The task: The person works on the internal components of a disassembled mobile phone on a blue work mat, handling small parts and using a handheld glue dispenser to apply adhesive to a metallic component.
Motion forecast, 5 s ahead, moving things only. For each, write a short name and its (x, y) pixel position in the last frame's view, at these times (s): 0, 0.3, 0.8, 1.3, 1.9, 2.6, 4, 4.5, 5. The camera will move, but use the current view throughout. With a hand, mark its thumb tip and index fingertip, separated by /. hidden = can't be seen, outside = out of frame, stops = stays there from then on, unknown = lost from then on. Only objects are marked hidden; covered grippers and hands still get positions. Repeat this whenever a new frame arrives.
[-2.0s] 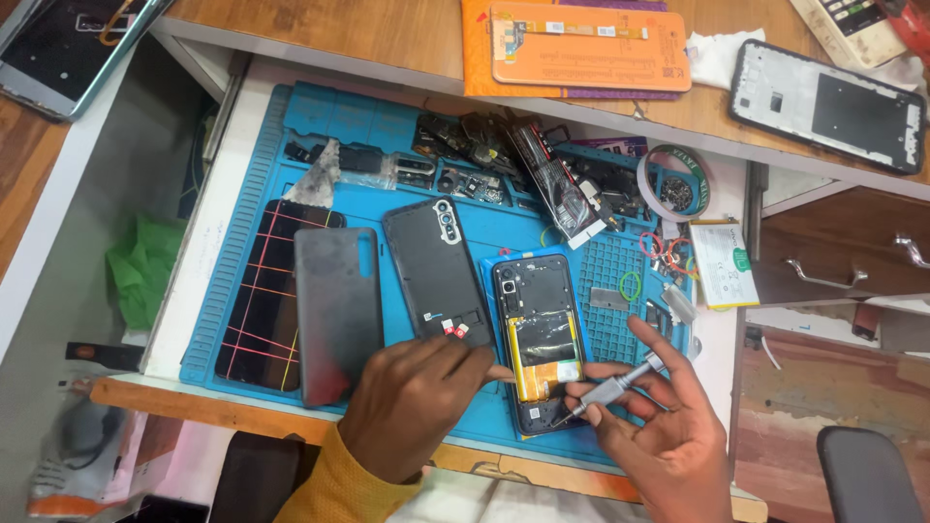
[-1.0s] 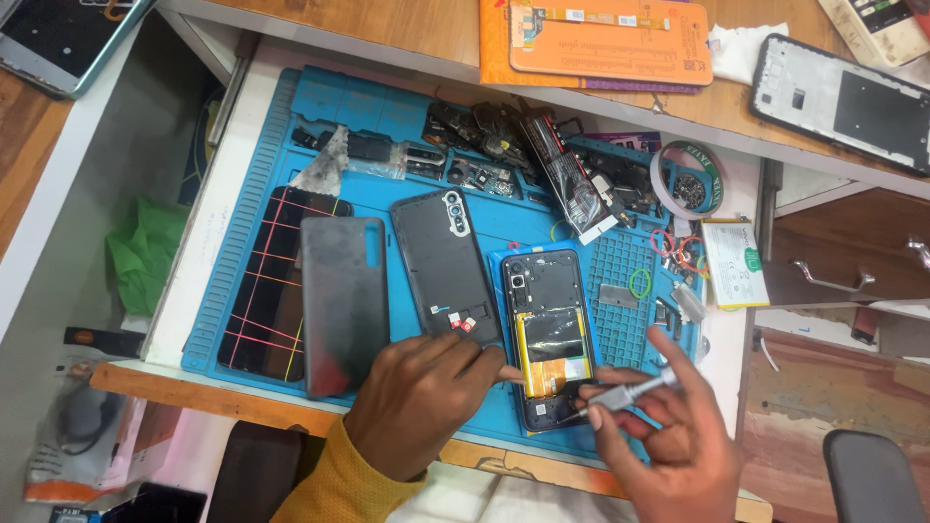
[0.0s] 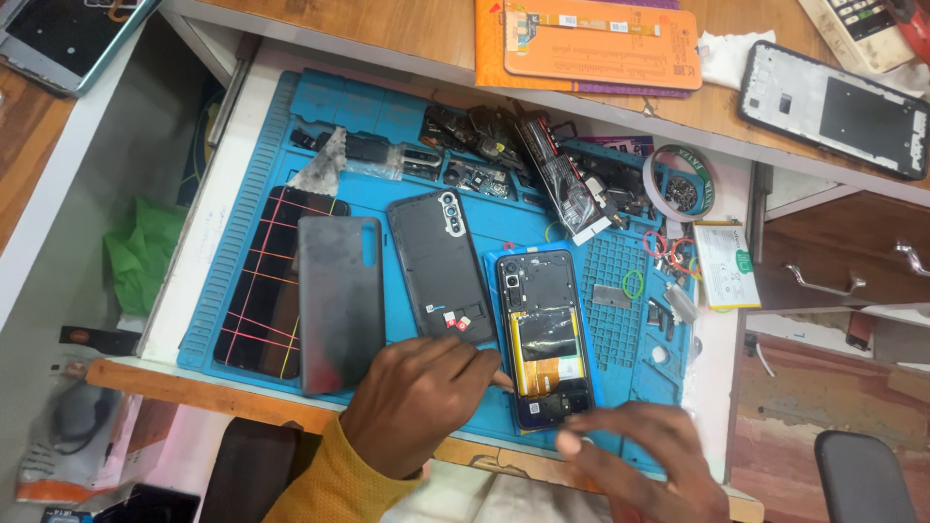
silver precision screwdriver: hidden hidden (578, 436) hidden hidden (629, 413) (614, 399) (611, 403) (582, 424)
left hand: (483, 385)/(482, 373) (486, 385)/(490, 371) (483, 388)/(490, 373) (491, 394)/(496, 371) (503, 409)/(492, 396) (537, 450)/(537, 424) (501, 396)/(491, 377) (504, 398)/(482, 394) (507, 398)/(483, 397)
right hand: (573, 470)/(565, 440) (568, 463)/(568, 434) (596, 472)/(564, 440) (580, 453)/(570, 420) (580, 455)/(581, 418) (632, 416)/(702, 357) (612, 407)/(663, 340) (612, 413)/(659, 343) (610, 450)/(614, 400)

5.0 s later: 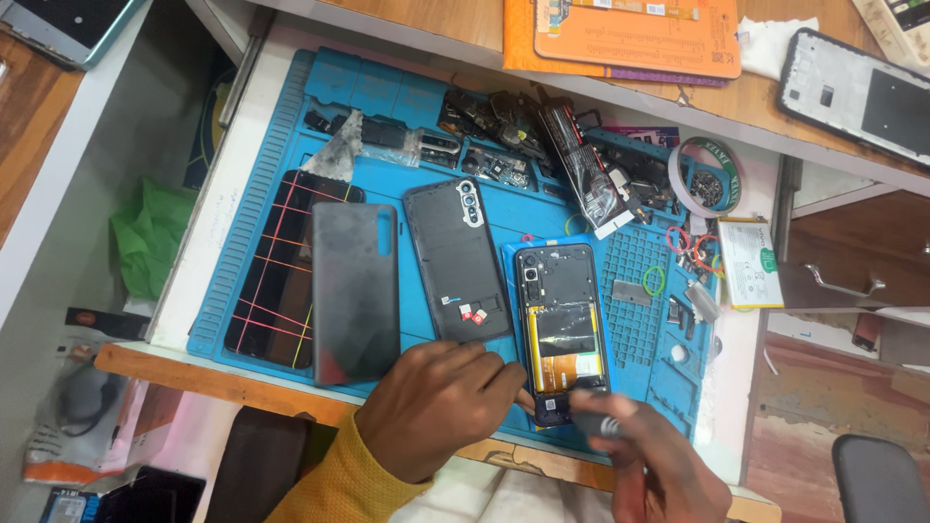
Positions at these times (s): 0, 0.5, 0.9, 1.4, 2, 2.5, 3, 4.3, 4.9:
silver precision screwdriver: (596, 423) (588, 422) (587, 423) (580, 419) (635, 407) (608, 416) (588, 426) hidden (660, 405)
left hand: (521, 395)/(497, 393) (518, 402)/(500, 395) (518, 402)/(500, 395) (521, 403)/(496, 401) (518, 405)/(492, 402) (518, 403)/(492, 398) (515, 401)/(493, 399) (498, 409)/(507, 395) (552, 437)/(561, 411)
right hand: (622, 449)/(631, 400) (631, 442)/(600, 402) (628, 441)/(602, 414) (615, 443)/(590, 415) (638, 413)/(686, 351) (637, 422)/(640, 366) (634, 436)/(599, 417) (586, 448)/(591, 414) (659, 410)/(738, 343)

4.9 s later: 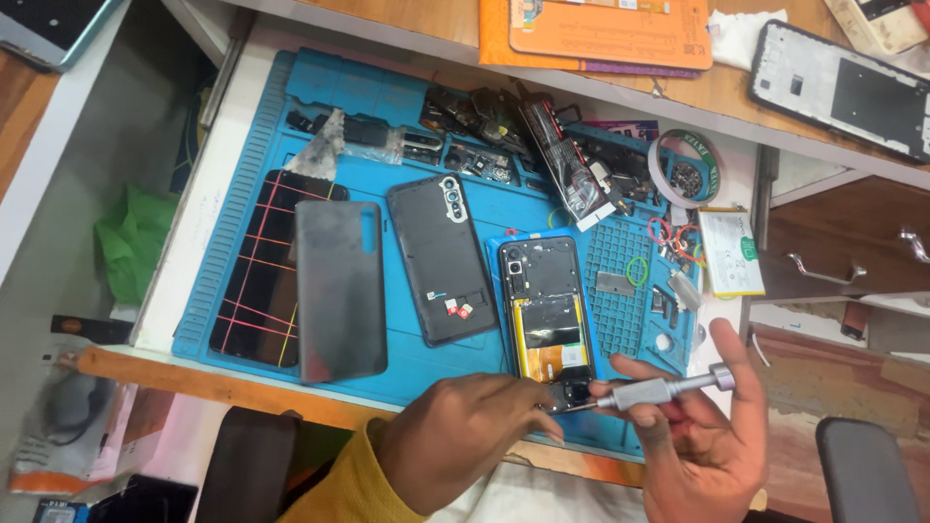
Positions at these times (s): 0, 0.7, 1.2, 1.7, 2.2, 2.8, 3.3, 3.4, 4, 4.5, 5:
silver precision screwdriver: (645, 394) (634, 401) (639, 400) (643, 398) (643, 396) (617, 383) (612, 384) (612, 384) (578, 411) (571, 407) (584, 407)
left hand: (540, 428)/(548, 402) (539, 445)/(553, 411) (545, 442)/(546, 415) (528, 433)/(550, 405) (529, 429)/(547, 401) (493, 390)/(498, 366) (487, 394)/(490, 381) (489, 396)/(491, 381) (522, 410)/(529, 376) (532, 407)/(535, 379) (503, 370)/(521, 345)
right hand: (644, 398)/(719, 331) (626, 410)/(706, 336) (632, 408)/(710, 335) (636, 402)/(712, 333) (637, 401)/(712, 331) (611, 392)/(669, 322) (605, 392)/(664, 324) (604, 393)/(665, 325) (593, 419)/(600, 388) (598, 423)/(583, 397) (614, 423)/(609, 390)

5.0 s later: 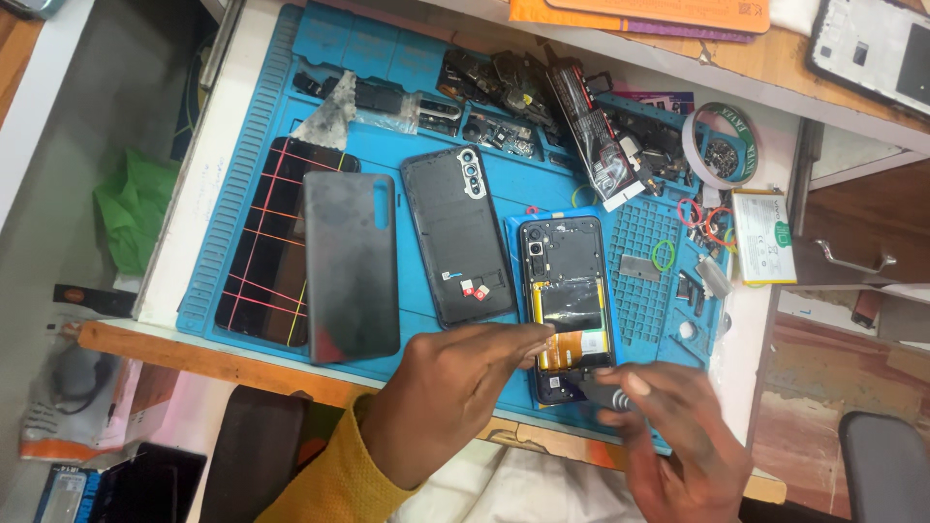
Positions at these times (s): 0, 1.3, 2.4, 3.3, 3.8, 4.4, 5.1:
silver precision screwdriver: (603, 394) (598, 400) (608, 389) (643, 382) (635, 381) (621, 370) (613, 367)
left hand: (523, 355)/(543, 328) (537, 392)/(543, 369) (544, 407)/(547, 388) (533, 411)/(557, 383) (522, 406)/(560, 377) (505, 373)/(542, 340) (504, 374)/(550, 321)
right hand: (632, 411)/(634, 378) (641, 414)/(618, 382) (619, 400)/(640, 353) (632, 393)/(718, 319) (625, 393)/(703, 319) (618, 379)/(674, 304) (614, 382)/(658, 300)

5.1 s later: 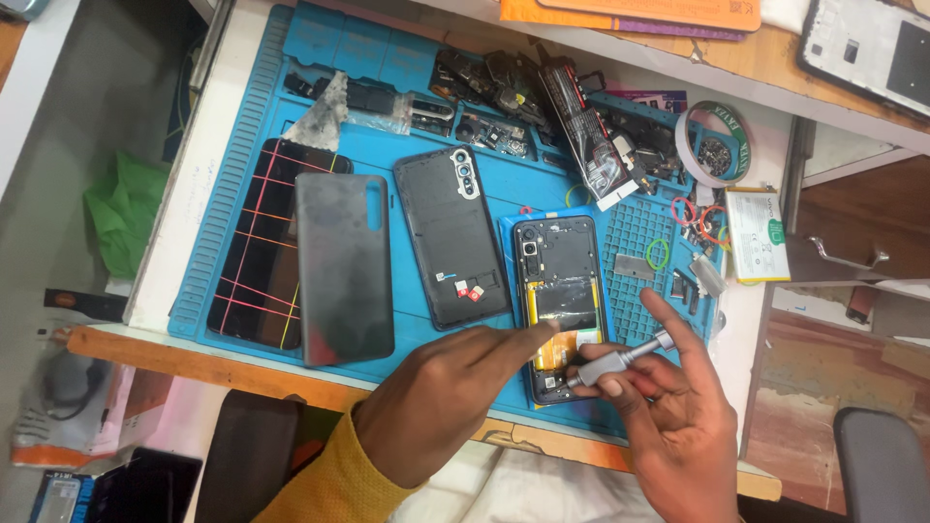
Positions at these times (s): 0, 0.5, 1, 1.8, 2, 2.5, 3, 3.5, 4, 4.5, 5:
silver precision screwdriver: (609, 365) (606, 367) (612, 365) (609, 369) (604, 381) (565, 412) (577, 407) (583, 423) (570, 409) (572, 410) (574, 402)
left hand: (499, 374)/(545, 320) (501, 417)/(533, 393) (504, 414)/(529, 394) (503, 416)/(527, 398) (503, 402)/(528, 377) (505, 398)/(533, 363) (506, 391)/(531, 358) (495, 391)/(528, 349) (521, 373)/(532, 290) (494, 374)/(552, 296) (513, 376)/(547, 327)
right hand: (610, 380)/(653, 297) (607, 381)/(651, 298) (610, 381)/(656, 298) (609, 381)/(659, 302) (615, 395)/(667, 322) (568, 430)/(557, 426) (603, 417)/(595, 394) (581, 443)/(571, 428) (596, 434)/(574, 420) (576, 423)/(579, 410) (586, 412)/(588, 390)

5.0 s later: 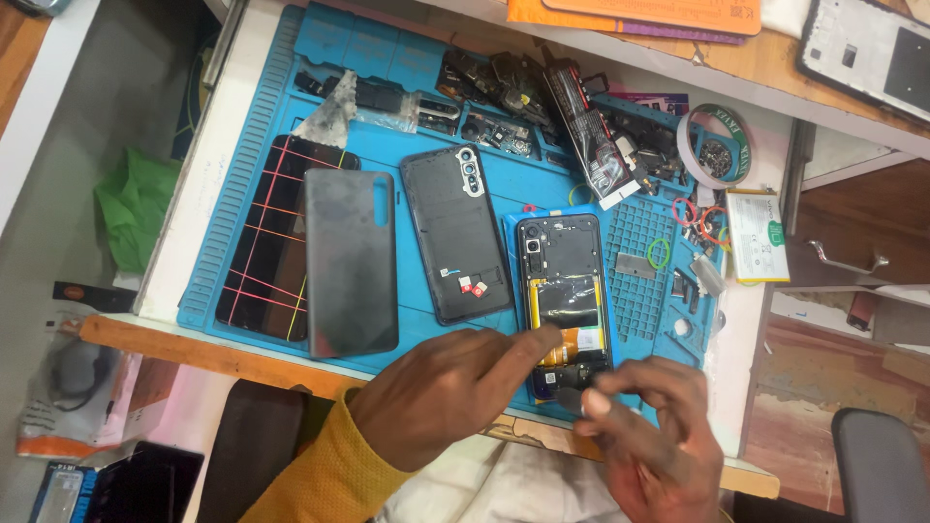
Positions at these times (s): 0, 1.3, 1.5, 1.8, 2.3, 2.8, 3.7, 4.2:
silver precision screwdriver: (574, 400) (625, 377) (621, 379) (629, 366) (607, 350) (604, 351) (560, 390) (553, 396)
left hand: (514, 372)/(548, 324) (529, 410)/(545, 392) (530, 410)/(549, 391) (515, 396)/(573, 348) (490, 371)/(537, 321) (485, 366)/(542, 309) (476, 360)/(524, 303) (599, 254)/(671, 206)
right hand: (585, 410)/(588, 387) (619, 387)/(690, 314) (614, 387)/(685, 316) (621, 375)/(694, 302) (602, 358)/(649, 284) (599, 361)/(649, 289) (566, 415)/(559, 384) (570, 431)/(548, 419)

